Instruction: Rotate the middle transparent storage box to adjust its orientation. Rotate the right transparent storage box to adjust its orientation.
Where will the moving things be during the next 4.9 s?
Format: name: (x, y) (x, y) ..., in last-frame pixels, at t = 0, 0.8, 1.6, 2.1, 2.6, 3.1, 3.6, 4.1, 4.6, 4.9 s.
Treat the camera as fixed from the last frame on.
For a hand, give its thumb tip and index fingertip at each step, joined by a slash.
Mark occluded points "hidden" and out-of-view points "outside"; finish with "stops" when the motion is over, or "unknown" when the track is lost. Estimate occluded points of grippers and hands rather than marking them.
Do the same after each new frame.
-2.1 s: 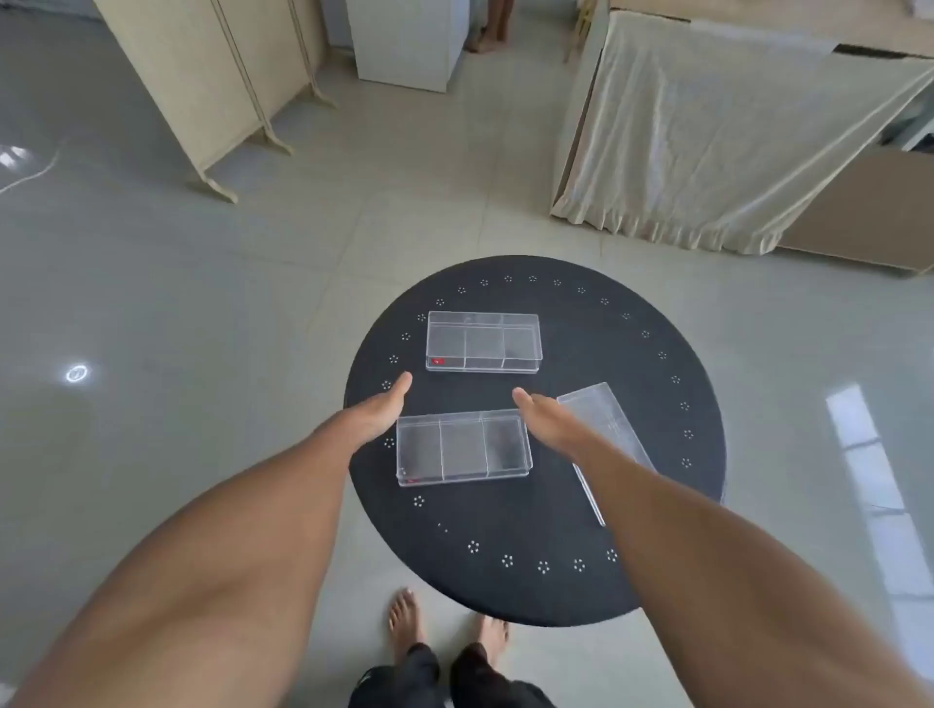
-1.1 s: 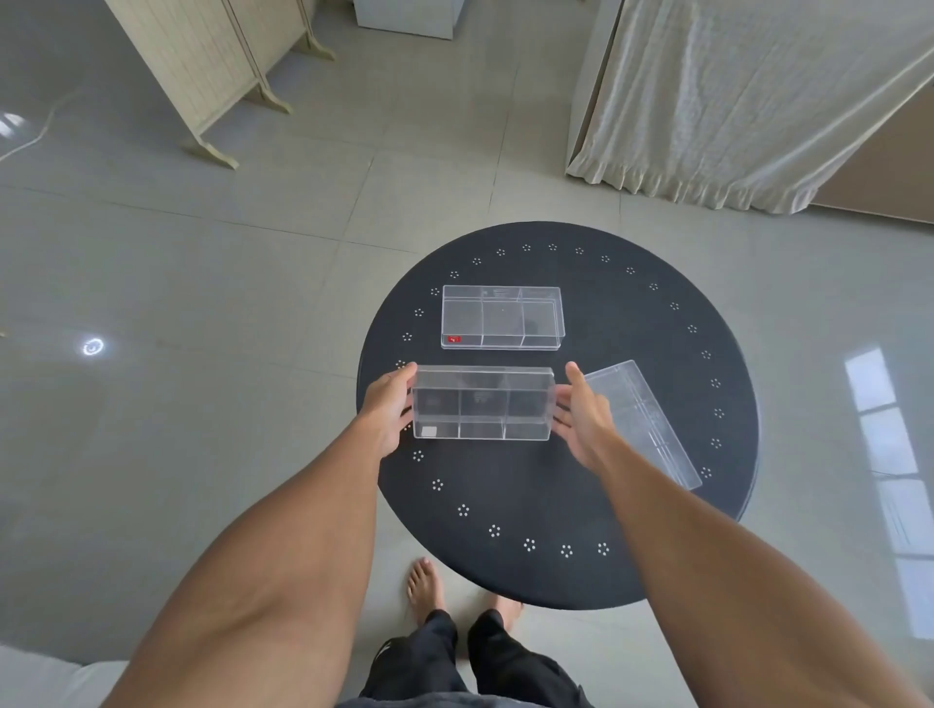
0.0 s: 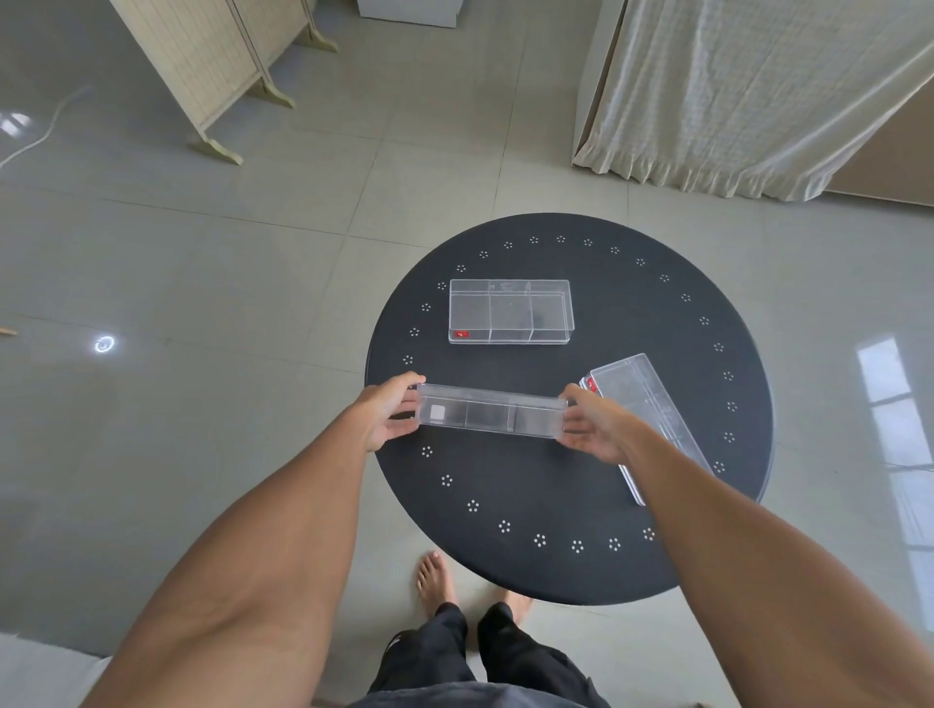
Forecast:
clear plastic divided box: (490, 412) (499, 431) stops
clear plastic divided box: (648, 416) (648, 416) (648, 416) (652, 427) (672, 421) (662, 425) (659, 433) (627, 427) stops
left hand: (425, 380)/(422, 393) (417, 375)/(413, 383) (627, 361)/(621, 366) (626, 352)/(604, 376) (632, 367)/(608, 375) (619, 367)/(596, 387) (599, 409)/(603, 398) (564, 331)/(559, 330) (437, 286)/(426, 299) (454, 282)/(440, 304)
right hand: (558, 403)/(552, 417) (575, 406)/(566, 401) (710, 473)/(680, 503) (711, 467)/(681, 487) (741, 457)/(733, 453) (742, 448)/(711, 470) (734, 471)/(716, 452) (728, 380)/(712, 392) (589, 307)/(589, 327) (570, 284)/(562, 310)

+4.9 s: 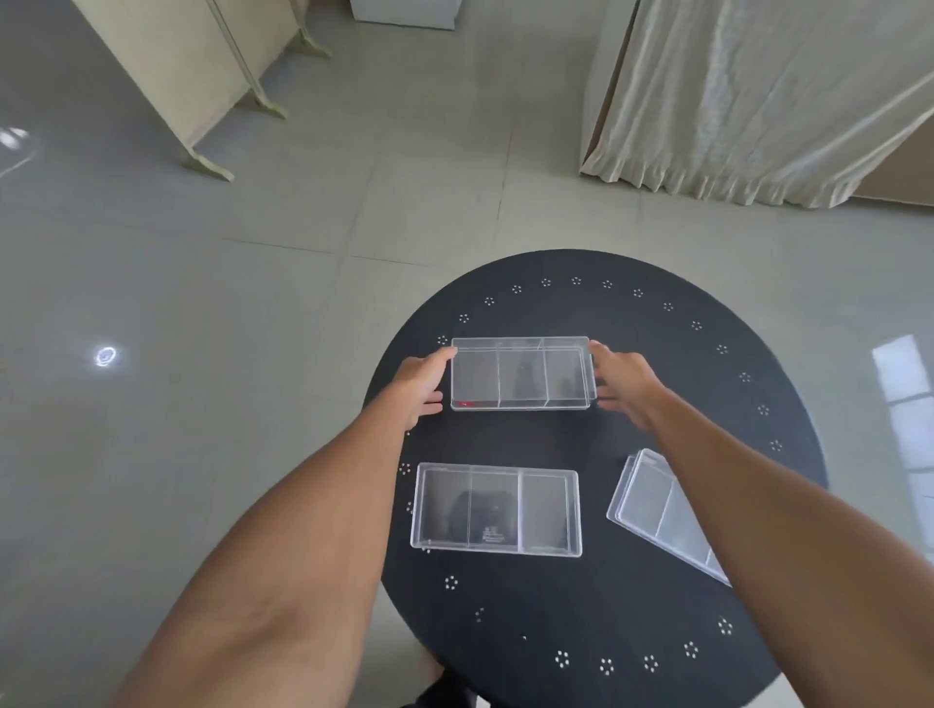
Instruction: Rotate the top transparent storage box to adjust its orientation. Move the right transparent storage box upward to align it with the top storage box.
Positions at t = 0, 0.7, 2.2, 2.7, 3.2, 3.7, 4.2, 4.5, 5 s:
clear plastic divided box: (664, 511) (664, 511) (664, 511) (664, 511) (664, 511) (664, 511) (664, 511) (664, 511) (666, 464)
clear plastic divided box: (522, 374) (522, 351) (523, 387) (497, 339) (493, 320) stops
left hand: (456, 346)/(440, 366) (456, 357)/(450, 328) (446, 356)/(469, 374) (422, 297)/(440, 323) (420, 283)/(441, 303) (407, 296)/(417, 320) (586, 375)/(581, 407) (660, 431)/(628, 449) (626, 381)/(602, 415)
right hand: (590, 344)/(581, 371) (597, 374)/(588, 347) (605, 375)/(603, 390) (575, 325)/(558, 348) (572, 315)/(567, 325) (619, 349)/(618, 359) (811, 466)/(783, 483) (839, 559)/(826, 579) (783, 502)/(754, 503)

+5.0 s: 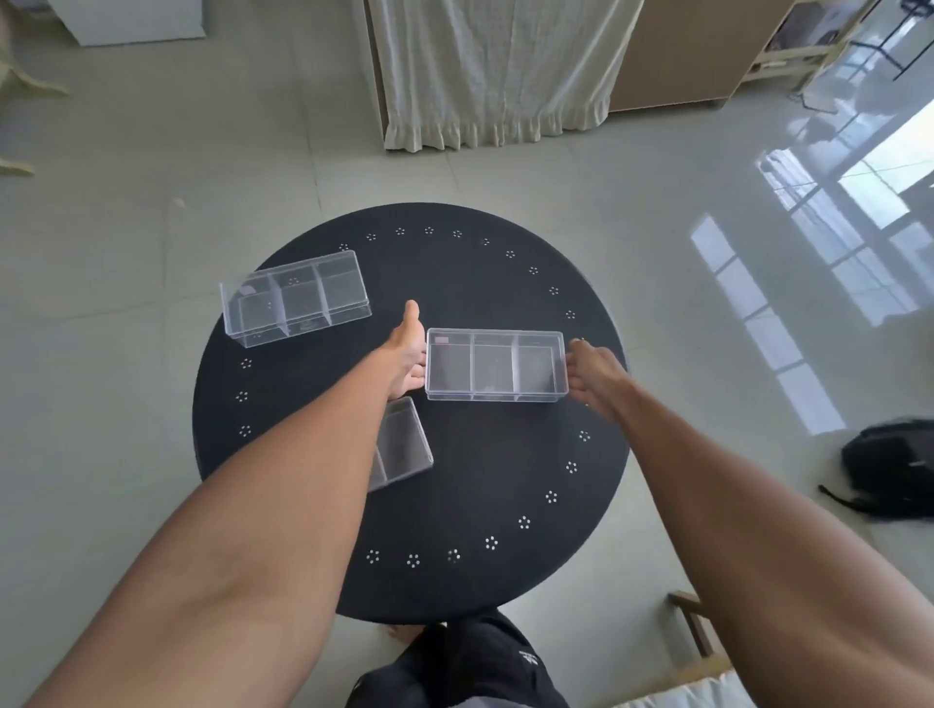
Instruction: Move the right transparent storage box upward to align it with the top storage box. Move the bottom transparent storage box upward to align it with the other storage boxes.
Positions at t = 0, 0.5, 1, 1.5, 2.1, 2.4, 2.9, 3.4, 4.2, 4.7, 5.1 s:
clear plastic divided box: (400, 444) (400, 444) (400, 444) (400, 444) (400, 444) (400, 444) (400, 444) (400, 444) (341, 422) (338, 412) (338, 409)
clear plastic divided box: (496, 365) (384, 353) (316, 361) (317, 355) (312, 354) stops
left hand: (414, 301)/(421, 342) (283, 329)/(301, 359) (208, 364)/(239, 367) (210, 353)/(239, 352) (211, 356)/(243, 356) (212, 350)/(242, 352) (210, 395)/(229, 408) (243, 466)/(266, 485) (229, 450)/(263, 453) (228, 433)/(259, 441) (226, 427)/(255, 437)
right hand: (574, 353)/(557, 363) (449, 327)/(431, 338) (386, 330)/(372, 342) (388, 324)/(393, 338) (387, 325)/(394, 338) (386, 326)/(399, 336) (420, 356)/(425, 373) (427, 413)/(415, 438) (405, 400)/(385, 415) (401, 391)/(386, 402) (400, 388)/(386, 400)

